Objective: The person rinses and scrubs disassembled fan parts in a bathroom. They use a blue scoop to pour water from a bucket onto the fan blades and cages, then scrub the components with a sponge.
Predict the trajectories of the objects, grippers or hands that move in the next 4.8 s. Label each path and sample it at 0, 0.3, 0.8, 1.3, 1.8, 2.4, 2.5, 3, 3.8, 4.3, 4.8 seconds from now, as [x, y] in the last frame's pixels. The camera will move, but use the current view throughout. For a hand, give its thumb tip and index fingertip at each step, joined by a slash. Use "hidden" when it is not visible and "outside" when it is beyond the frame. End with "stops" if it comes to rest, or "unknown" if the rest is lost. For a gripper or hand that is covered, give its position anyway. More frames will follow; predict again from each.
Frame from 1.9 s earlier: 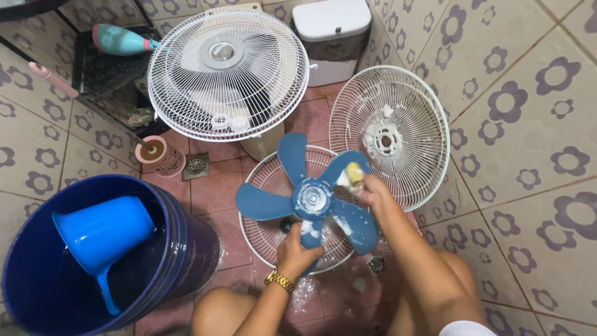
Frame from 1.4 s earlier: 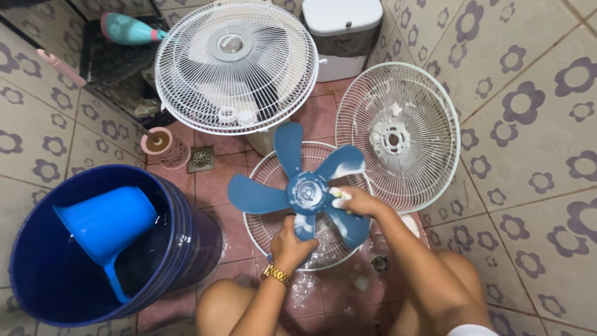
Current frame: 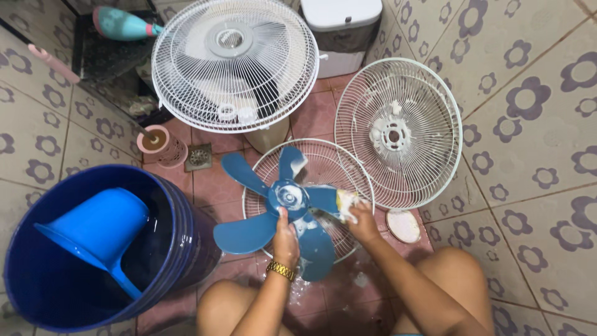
blue five-blade fan propeller: [289, 199] [291, 204] [285, 196] [282, 201] [283, 200] [295, 204] [297, 199] [308, 205] [311, 202] [312, 202] [321, 213]
soapy yellow sponge: [347, 203] [325, 204] [364, 203] [320, 251] [322, 221] [348, 236] [358, 231] [383, 211] [334, 194] [367, 146] [321, 175]
left hand: [281, 208]/[293, 204] [282, 208]/[295, 206] [283, 208]/[301, 203] [281, 209]/[301, 207] [281, 208]/[295, 204] [302, 209]/[302, 205] [306, 208]/[290, 200] [301, 204]/[290, 197] [299, 193]/[293, 208] [299, 194]/[295, 212] [314, 200]/[304, 213]
right hand: [343, 215]/[342, 206] [328, 225]/[327, 213] [370, 209]/[362, 202] [324, 263]/[320, 243] [326, 240]/[324, 223] [349, 232]/[343, 228] [358, 222]/[351, 221] [383, 201]/[374, 205] [338, 202]/[347, 189] [373, 152]/[372, 145] [325, 184]/[323, 170]

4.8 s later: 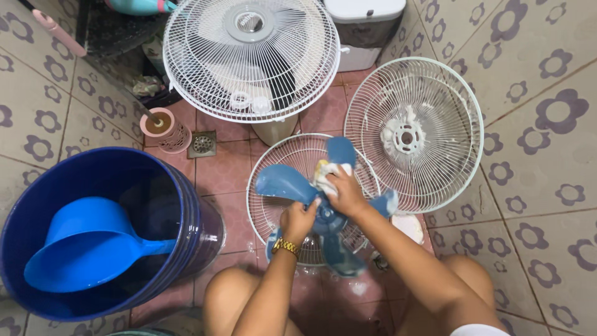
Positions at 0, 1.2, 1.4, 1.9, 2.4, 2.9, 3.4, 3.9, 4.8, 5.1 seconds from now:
blue five-blade fan propeller: [325, 214] [328, 217] [325, 215] [337, 202] [323, 204] [334, 217] [329, 209] [325, 193] [326, 188] [330, 188]
soapy yellow sponge: [328, 175] [371, 151] [337, 172] [393, 133] [396, 163] [368, 158] [375, 154] [345, 182] [342, 194] [345, 198]
left hand: [319, 200]/[307, 212] [320, 203]/[312, 204] [321, 203]/[309, 210] [320, 199]/[302, 203] [308, 202]/[303, 201] [317, 208]/[317, 201] [313, 205]/[311, 202] [314, 202]/[305, 192] stops
right hand: [332, 184]/[331, 171] [363, 157]/[360, 145] [338, 185]/[332, 168] [386, 134]/[394, 126] [385, 170]/[392, 162] [359, 170]/[359, 165] [374, 151]/[372, 144] [347, 192]/[351, 176] [345, 212]/[339, 200] [344, 203]/[339, 197]

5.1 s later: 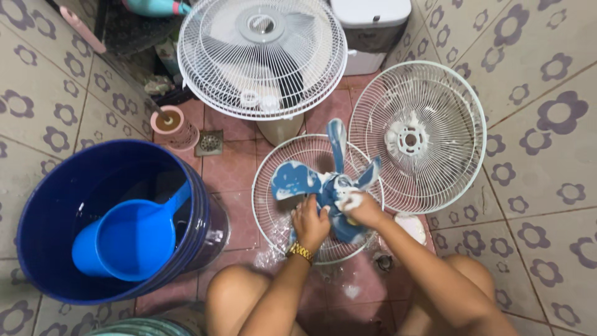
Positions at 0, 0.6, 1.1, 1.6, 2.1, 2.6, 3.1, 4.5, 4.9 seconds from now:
blue five-blade fan propeller: [335, 189] [335, 180] [336, 187] [339, 194] [341, 195] [320, 197] [317, 205] [392, 155] [392, 155]
soapy yellow sponge: [349, 201] [343, 197] [334, 198] [338, 204] [341, 196] [349, 221] [367, 214] [374, 203] [361, 203]
left hand: [326, 207]/[312, 191] [324, 201]/[317, 195] [321, 205]/[318, 193] [323, 206]/[322, 195] [328, 209]/[325, 197] [304, 204]/[299, 197] [297, 206]/[303, 204] [298, 222]/[297, 208] [310, 208]/[320, 206]
right hand: [347, 206]/[343, 199] [335, 215]/[334, 202] [330, 206]/[330, 194] [339, 214]/[334, 205] [335, 213]/[341, 197] [342, 241]/[341, 225] [364, 224]/[362, 218] [377, 205]/[372, 198] [354, 205]/[352, 199]

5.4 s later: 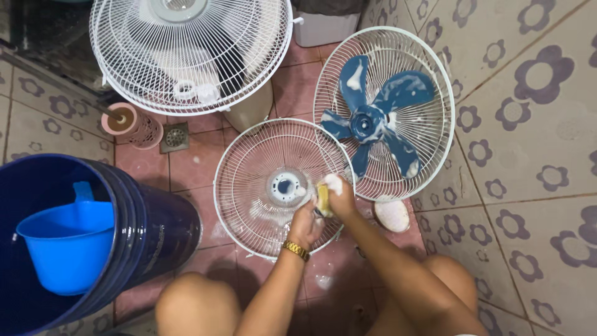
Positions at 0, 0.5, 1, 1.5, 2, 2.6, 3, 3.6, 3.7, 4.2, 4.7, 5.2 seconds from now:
soapy yellow sponge: [326, 193] [350, 184] [373, 170] [375, 165] [349, 159] [304, 178] [270, 192] [223, 224] [222, 232] [174, 227] [270, 184] [387, 209]
white fan grille with dark blue center: [285, 188] [285, 188] [285, 188] [285, 188] [285, 188] [285, 188] [285, 188] [285, 188] [285, 188] [285, 188] [285, 188] [288, 200]
blue plastic water scoop: [69, 245] [69, 245] [69, 245] [69, 245] [69, 245] [69, 245] [69, 245] [77, 287] [82, 289] [23, 284] [38, 282] [38, 282]
small black fan knob: [316, 212] [339, 237] [361, 260] stops
left hand: [313, 195]/[323, 190] [341, 232]/[345, 233] [331, 188]/[329, 189] [324, 170]/[323, 171] [239, 161]/[239, 162] [220, 213]/[215, 213] [75, 232]/[56, 242] [39, 321]/[17, 329] [42, 321]/[24, 325] [52, 314]/[46, 327] [102, 261]/[90, 271] [261, 234]/[245, 237]
right hand: [324, 189]/[324, 173] [351, 176]/[345, 175] [380, 160]/[373, 159] [380, 155]/[374, 153] [354, 149]/[346, 148] [304, 162]/[295, 164] [280, 164]/[256, 184] [229, 195]/[212, 208] [223, 203]/[205, 218] [179, 198]/[160, 216] [262, 168]/[265, 180] [382, 214]/[389, 207]

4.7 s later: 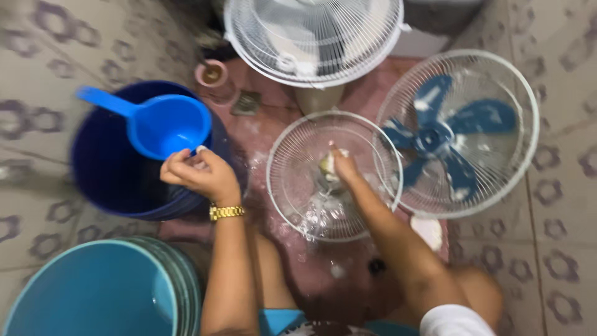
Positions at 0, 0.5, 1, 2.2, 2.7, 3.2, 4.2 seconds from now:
soapy yellow sponge: [329, 165] [417, 238] [400, 238] [402, 229] [364, 151] [401, 137] [322, 205]
white fan grille with dark blue center: [334, 175] [331, 190] [321, 187] [292, 189] [326, 188] [356, 157] [368, 167]
left hand: [206, 151]/[196, 153] [304, 202]/[288, 200] [285, 222]/[273, 222] [248, 210]/[231, 193] [263, 227]/[259, 206] [287, 165]/[293, 144] [289, 163]/[296, 146]
right hand: [330, 149]/[326, 160] [411, 240]/[420, 237] [406, 236]/[409, 233] [407, 202]/[408, 213] [363, 166]/[366, 158] [394, 154]/[390, 153] [326, 207]/[323, 200]

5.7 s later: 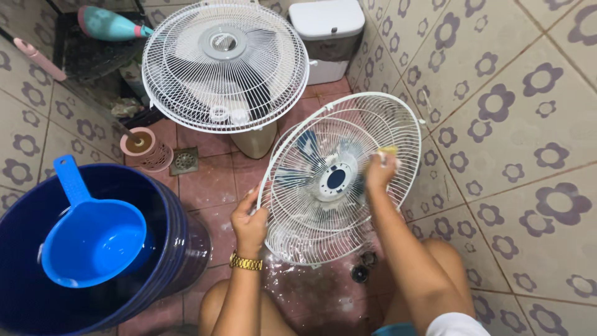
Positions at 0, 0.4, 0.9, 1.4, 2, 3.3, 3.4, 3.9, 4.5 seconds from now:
soapy yellow sponge: [386, 155] [372, 131] [273, 161] [345, 188] [290, 179] [357, 187] [341, 195] [371, 179] [317, 247]
white fan grille with dark blue center: [336, 179] [321, 178] [320, 175] [312, 164] [320, 175] [326, 173] [326, 178] [331, 178] [350, 179]
left hand: [263, 208]/[260, 187] [250, 202]/[248, 182] [250, 198]/[248, 179] [246, 198]/[242, 178] [253, 205]/[249, 185] [254, 209]/[251, 188] [258, 210]/[254, 189] [259, 213]/[257, 191] [293, 200]/[283, 178]
right hand: [373, 156]/[380, 152] [369, 137]/[376, 133] [279, 173]/[276, 167] [347, 186]/[349, 184] [292, 177]/[288, 176] [357, 195]/[359, 185] [341, 199]/[346, 189] [371, 182]/[369, 181] [323, 258]/[317, 236]

